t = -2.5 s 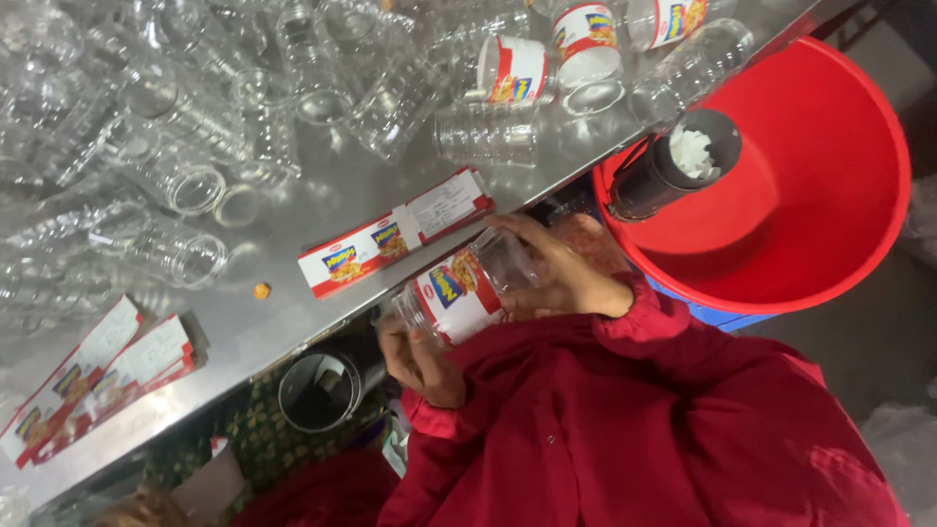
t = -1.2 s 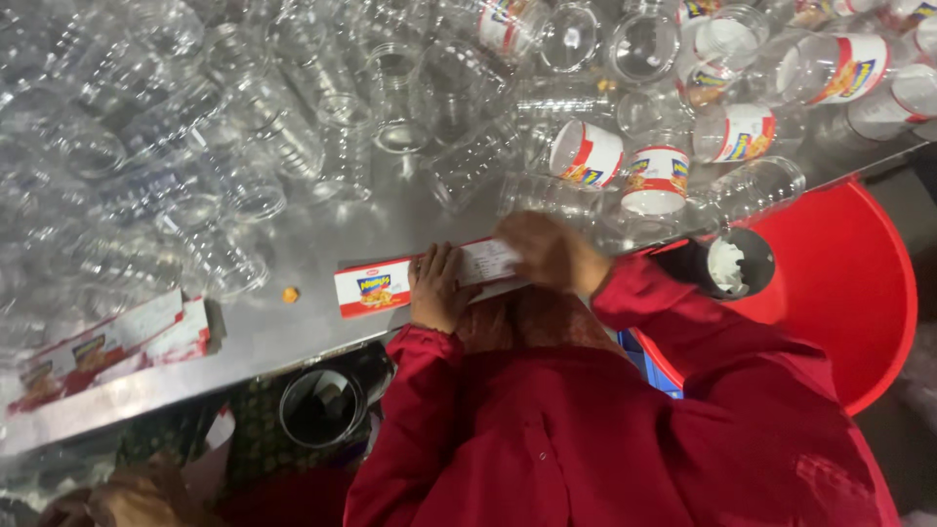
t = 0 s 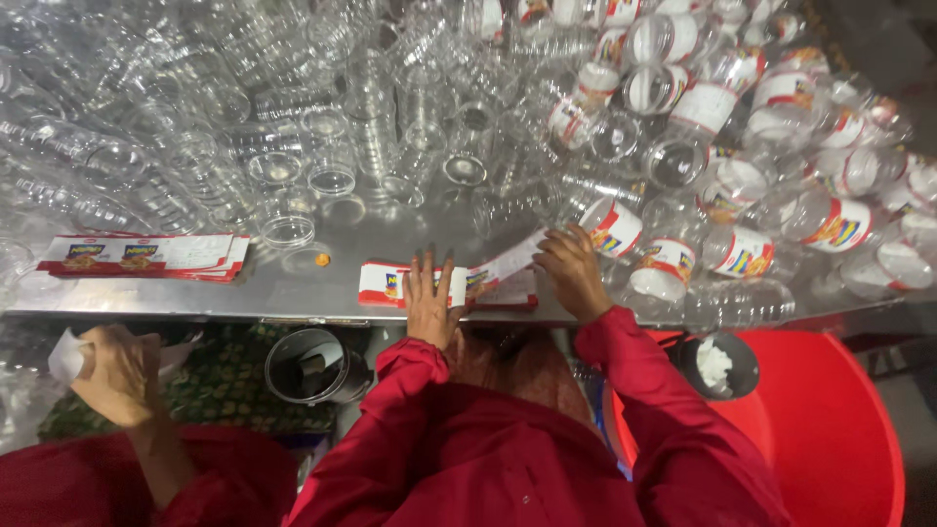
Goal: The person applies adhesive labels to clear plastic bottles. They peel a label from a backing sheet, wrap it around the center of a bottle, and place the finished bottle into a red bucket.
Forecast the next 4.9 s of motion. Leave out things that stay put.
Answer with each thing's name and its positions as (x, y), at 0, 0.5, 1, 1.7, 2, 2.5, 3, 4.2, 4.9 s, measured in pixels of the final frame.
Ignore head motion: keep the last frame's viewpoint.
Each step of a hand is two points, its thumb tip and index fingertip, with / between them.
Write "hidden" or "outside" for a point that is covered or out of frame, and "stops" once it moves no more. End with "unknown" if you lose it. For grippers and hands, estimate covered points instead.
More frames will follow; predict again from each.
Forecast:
red and white Nibbles label: (476, 277) (672, 239) (520, 372) (511, 374) (518, 370) (533, 364) (546, 369) (526, 335) (531, 350)
left hand: (461, 307)/(449, 258) (466, 300)/(446, 256) (519, 373)/(514, 359) (517, 379)/(524, 373) (518, 379)/(523, 372) (514, 371)/(521, 358) (522, 378)/(524, 365) (527, 374)/(525, 338) (529, 381)/(529, 348)
right hand: (546, 263)/(537, 258) (680, 258)/(689, 246) (538, 355)/(539, 339) (531, 374)/(526, 359) (529, 369)/(532, 356) (555, 355)/(554, 354) (586, 346)/(583, 348) (537, 377)/(538, 363) (566, 370)/(562, 372)

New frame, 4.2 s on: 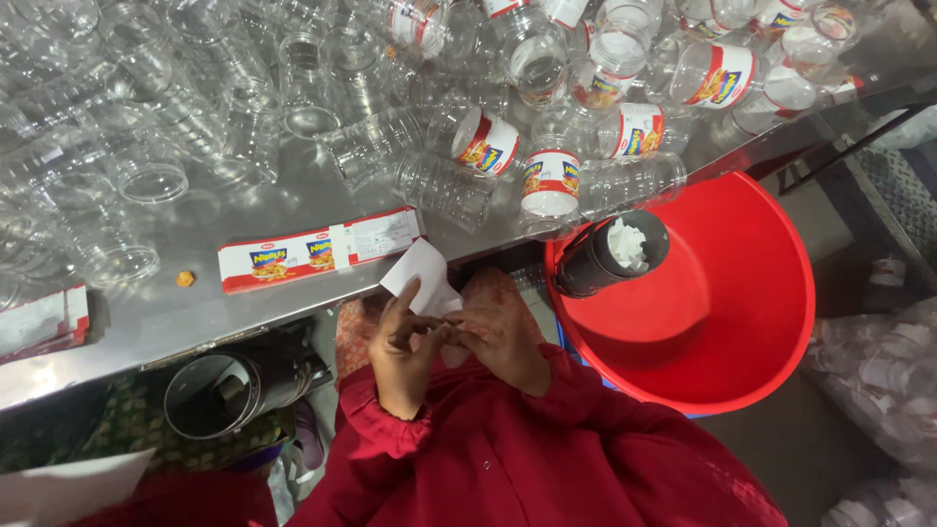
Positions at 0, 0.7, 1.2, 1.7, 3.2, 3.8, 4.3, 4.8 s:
red and white Nibbles label: (429, 293) (439, 306) (447, 306) (442, 309) (413, 314) (429, 317) (497, 310) (512, 279)
clear plastic jar: (445, 190) (445, 190) (445, 190) (445, 190) (445, 190) (445, 190) (445, 190) (392, 186)
left hand: (443, 331)/(428, 296) (447, 338)/(433, 307) (452, 347)/(450, 298) (457, 345)/(437, 291) (376, 337)/(379, 286) (408, 343)/(413, 298) (395, 231)/(367, 209) (382, 196)/(370, 205)
right hand: (455, 330)/(451, 316) (481, 312)/(479, 316) (466, 347)/(460, 333) (473, 334)/(467, 328) (613, 233)/(611, 222) (448, 357)/(436, 333) (506, 280)/(500, 281) (527, 262)/(524, 262)

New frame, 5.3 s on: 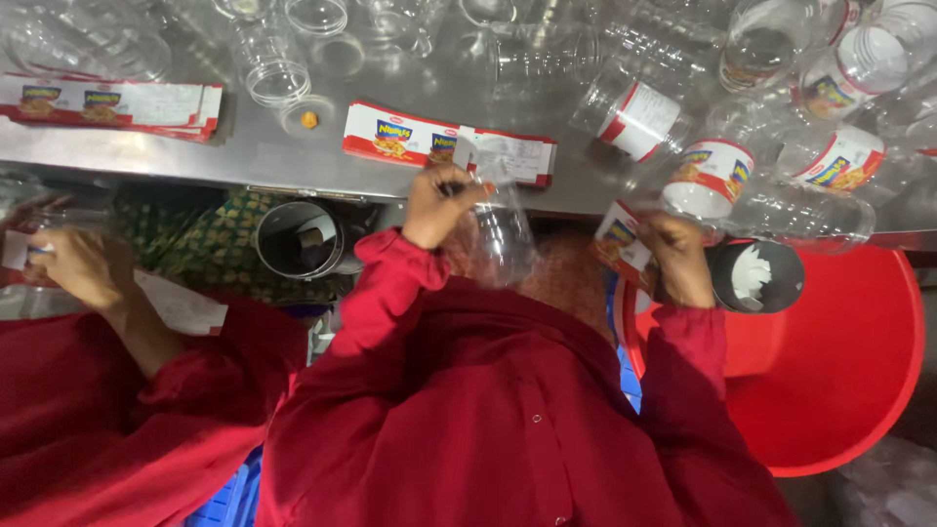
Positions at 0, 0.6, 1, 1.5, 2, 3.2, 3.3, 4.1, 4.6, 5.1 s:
red and white Nibbles label: (624, 246) (671, 287) (552, 321) (547, 315) (543, 310) (543, 261) (547, 264) (535, 266) (642, 159) (689, 84)
clear plastic jar: (495, 227) (521, 298) (533, 307) (532, 310) (532, 308) (548, 255) (547, 258) (535, 263) (653, 162) (696, 91)
left hand: (487, 190)/(475, 192) (507, 260)/(520, 234) (528, 308)/(541, 245) (529, 308)/(544, 252) (524, 308)/(532, 244) (509, 260)/(501, 266) (516, 273)/(509, 278) (512, 285)/(489, 310) (456, 238)/(432, 213) (479, 236)/(462, 202)
right hand: (640, 226)/(636, 227) (677, 263)/(667, 266) (568, 304)/(575, 301) (566, 298)/(571, 294) (565, 291)/(585, 275) (584, 307)/(569, 281) (585, 296)/(578, 271) (567, 288)/(615, 222) (676, 216)/(733, 160) (594, 160)/(602, 121)

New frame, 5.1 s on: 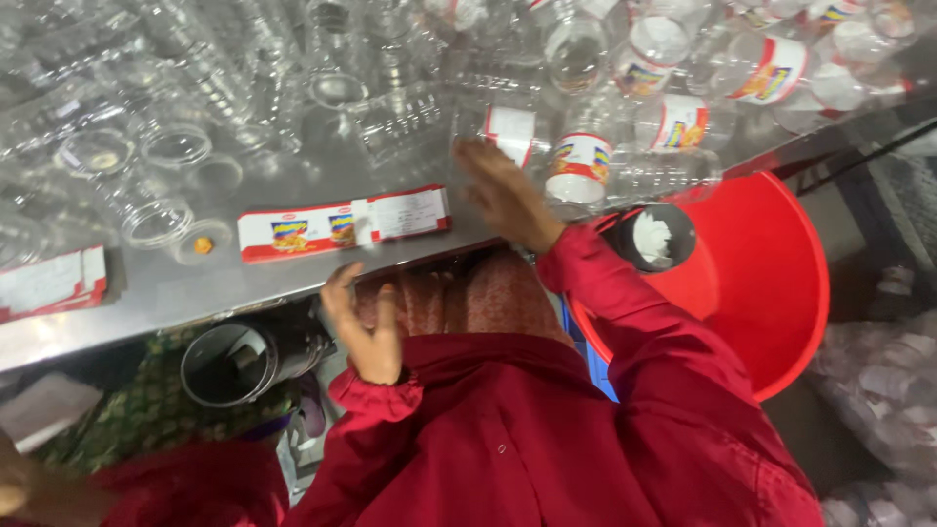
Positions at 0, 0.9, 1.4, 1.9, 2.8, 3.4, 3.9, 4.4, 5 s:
red and white Nibbles label: (519, 108) outside outside outside outside hidden hidden hidden hidden
clear plastic jar: (526, 112) outside outside outside outside hidden hidden hidden hidden
red and white Nibbles label: hidden (344, 212) (393, 199) (477, 324) (465, 341) (456, 303) (458, 311) (457, 303) (457, 315)
left hand: (387, 293)/(360, 267) (396, 296)/(380, 275) (420, 267)/(399, 241) (476, 321)/(436, 266) (478, 338)/(479, 324) (432, 328)/(417, 306) (457, 353)/(453, 311) (467, 341)/(449, 292) (458, 343)/(436, 296)
right hand: (471, 191)/(464, 157) (431, 219)/(431, 214) (493, 172)/(488, 168) (489, 303)/(490, 298) (480, 322)/(473, 316) (479, 338)/(469, 305) (479, 342)/(486, 317) (484, 328)/(475, 316) (532, 291)/(521, 303)

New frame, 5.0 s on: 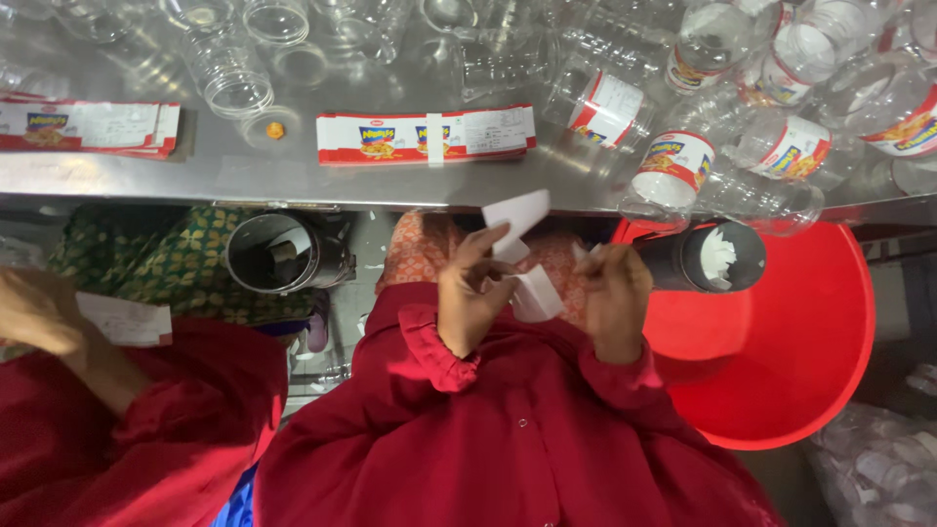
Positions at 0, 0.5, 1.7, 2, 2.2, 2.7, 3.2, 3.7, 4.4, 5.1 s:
red and white Nibbles label: (524, 256) (536, 253) (498, 235) (522, 262) (535, 265) (617, 289) (631, 257) (569, 336) (537, 313) (511, 256)
clear plastic jar: (505, 63) (505, 63) (505, 63) (505, 63) (505, 63) (521, 74) (479, 153) (512, 309) (523, 313) (510, 256)
left hand: (516, 285)/(510, 231) (527, 295)/(531, 266) (441, 244)/(462, 194) (474, 264)/(504, 218) (494, 274)/(524, 230) (504, 97)/(530, 28) (494, 176)/(426, 103) (484, 293)/(489, 241) (502, 315)/(506, 256) (439, 236)/(453, 244)
right hand: (605, 257)/(588, 266) (556, 279)/(553, 282) (727, 252)/(723, 235) (651, 272)/(641, 265) (541, 293)/(535, 265) (623, 270)/(615, 270) (644, 243)/(637, 242) (580, 315)/(579, 317) (545, 299)/(550, 292) (526, 296)/(533, 257)

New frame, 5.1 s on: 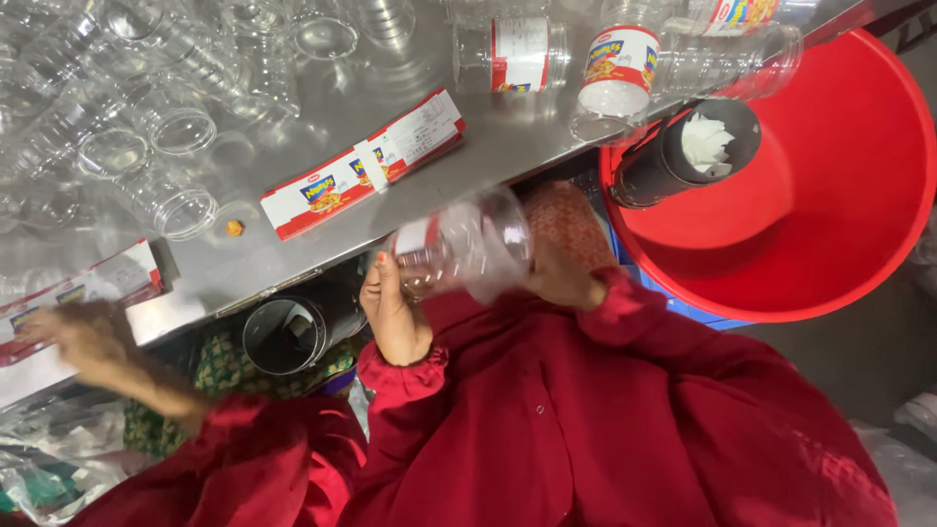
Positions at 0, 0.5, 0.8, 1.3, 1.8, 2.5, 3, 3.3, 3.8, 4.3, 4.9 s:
red and white Nibbles label: (454, 249) (462, 252) (471, 245) (457, 260) (483, 84) outside stops
clear plastic jar: (458, 246) (460, 238) (469, 240) (462, 254) outside outside stops
clear plastic jar with Nibbles label: (517, 54) (517, 54) (517, 54) (517, 54) (517, 54) (517, 54) (551, 22) (547, 39) (551, 25) stops
clear plastic jar with Nibbles label: (621, 64) (621, 64) (621, 64) (621, 64) (621, 64) (652, 26) outside outside stops
clear plastic jar with Nibbles label: (739, 13) (739, 13) (739, 13) (739, 13) (739, 13) (739, 13) (739, 13) outside outside stops
clear plastic jar: (735, 63) (735, 63) (735, 63) (735, 63) (735, 63) (735, 63) (735, 63) (764, 26) outside (439, 15) (411, 21)
left hand: (386, 259)/(403, 259) (422, 261)/(426, 269) (442, 273)/(444, 275) (418, 291)/(423, 297) (380, 279)/(353, 269) (554, 142)/(530, 80) (550, 91)/(560, 29) (545, 104)/(550, 39) (489, 138)/(450, 80) (436, 188)/(408, 134) (433, 186)/(404, 134)
right hand: (499, 270)/(488, 231) (514, 285)/(492, 261) (507, 261)/(495, 240) (502, 265)/(500, 182) outside (629, 101)/(630, 55) (621, 22)/outside (682, 50)/outside (776, 32)/outside (432, 75)/outside (456, 173)/(434, 153)

